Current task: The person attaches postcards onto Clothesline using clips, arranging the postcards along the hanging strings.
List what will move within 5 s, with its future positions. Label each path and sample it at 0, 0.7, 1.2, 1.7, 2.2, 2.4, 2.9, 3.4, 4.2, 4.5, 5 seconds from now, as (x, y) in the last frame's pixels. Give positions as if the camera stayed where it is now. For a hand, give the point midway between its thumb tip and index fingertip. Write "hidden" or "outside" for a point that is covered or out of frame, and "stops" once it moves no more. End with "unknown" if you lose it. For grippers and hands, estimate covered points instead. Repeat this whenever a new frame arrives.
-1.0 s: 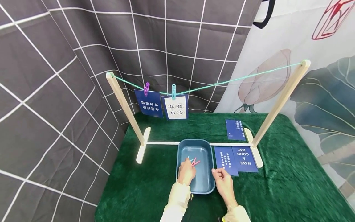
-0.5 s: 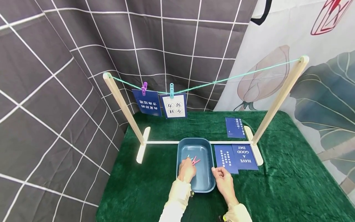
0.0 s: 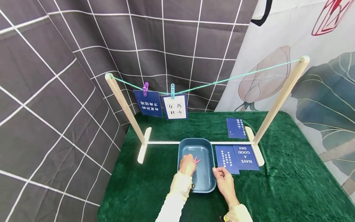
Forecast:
blue postcard with three columns of Chinese text: (227, 159) (227, 159) (227, 159) (227, 159) (227, 159) (227, 159) (227, 165) (227, 166) (228, 170) (229, 171) (233, 168)
left hand: (195, 166) (196, 166) (197, 167) (196, 168) (195, 171) (196, 174) (200, 171) (201, 170) (197, 166) (196, 167) (193, 165)
right hand: (217, 171) (217, 170) (217, 171) (220, 170) (223, 168) (222, 170) (226, 173) (236, 169) (238, 172) stops

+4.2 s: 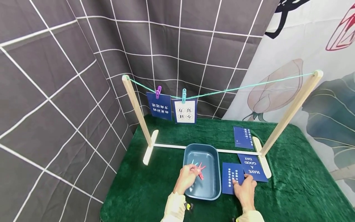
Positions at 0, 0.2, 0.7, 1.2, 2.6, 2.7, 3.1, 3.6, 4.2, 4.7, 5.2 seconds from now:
red clothespin: (200, 174) (199, 175) (197, 173) (199, 172) (200, 148) (201, 148) (201, 146) (201, 144) (202, 140) (202, 134) (204, 127)
blue postcard with three columns of Chinese text: (234, 178) (234, 180) (239, 176) (236, 174) (218, 167) (219, 166) (218, 166) (218, 165) (217, 160) (218, 155) (218, 150)
left hand: (202, 171) (201, 172) (199, 170) (199, 167) (202, 143) (201, 142) (200, 139) (201, 138) (202, 134) (202, 128) (204, 121)
right hand: (244, 181) (245, 182) (245, 182) (245, 178) (231, 168) (231, 168) (231, 167) (232, 165) (231, 161) (231, 156) (232, 151)

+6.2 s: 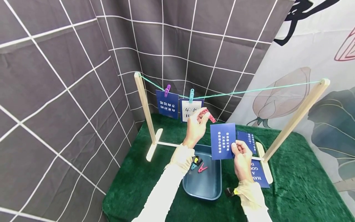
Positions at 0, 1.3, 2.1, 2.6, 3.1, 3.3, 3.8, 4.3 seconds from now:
red clothespin: (211, 117) (214, 99) (214, 94) (214, 93) (215, 92) (215, 94) (217, 96) (216, 99)
blue postcard with three columns of Chinese text: (223, 141) (223, 134) (221, 124) (221, 118) (220, 116) (220, 117) (218, 118) (217, 117)
left hand: (210, 111) (216, 92) (216, 85) (217, 83) (218, 83) (218, 84) (220, 87) (220, 90)
right hand: (236, 144) (235, 136) (233, 127) (233, 121) (232, 119) (231, 120) stops

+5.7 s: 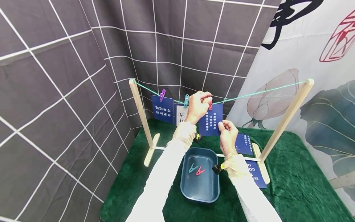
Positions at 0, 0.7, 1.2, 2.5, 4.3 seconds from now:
blue HAVE A GOOD DAY postcard: (255, 174) (255, 174) (255, 174) (252, 173) (247, 195)
left hand: (214, 95) (214, 96) (214, 96) (206, 150) (199, 173)
right hand: (223, 122) (222, 123) (220, 122) (248, 173) (245, 200)

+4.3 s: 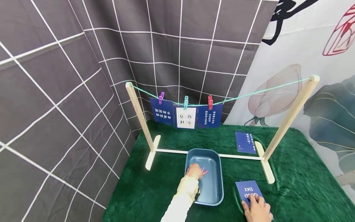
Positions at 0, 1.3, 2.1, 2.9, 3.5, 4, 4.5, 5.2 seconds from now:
blue HAVE A GOOD DAY postcard: (252, 197) (251, 199) (252, 199) (252, 200) (253, 197) (250, 195) (249, 192) (249, 189)
right hand: (250, 202) (252, 199) (259, 197) (267, 197) (268, 194) (264, 192) (265, 190) (263, 186)

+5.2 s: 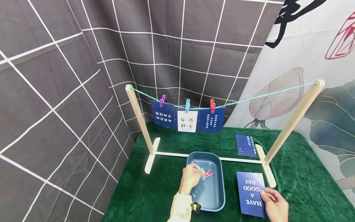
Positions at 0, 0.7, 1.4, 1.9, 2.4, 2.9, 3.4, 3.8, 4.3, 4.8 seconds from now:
teal clothespin: (202, 175) (204, 174) (204, 172) (207, 169) (210, 164) (212, 158) (214, 156) (216, 150) (217, 140) (221, 133)
blue HAVE A GOOD DAY postcard: (252, 194) (250, 192) (248, 189) (247, 186) (247, 182) (247, 177) (246, 174) (245, 169) (245, 163) (245, 159)
left hand: (204, 172) (206, 175) (208, 172) (209, 168) (212, 163) (215, 156) (217, 154) (218, 147) (221, 138) (225, 131)
right hand: (265, 191) (263, 188) (261, 185) (262, 183) (261, 178) (261, 174) (261, 171) (260, 167) (261, 162) (259, 157)

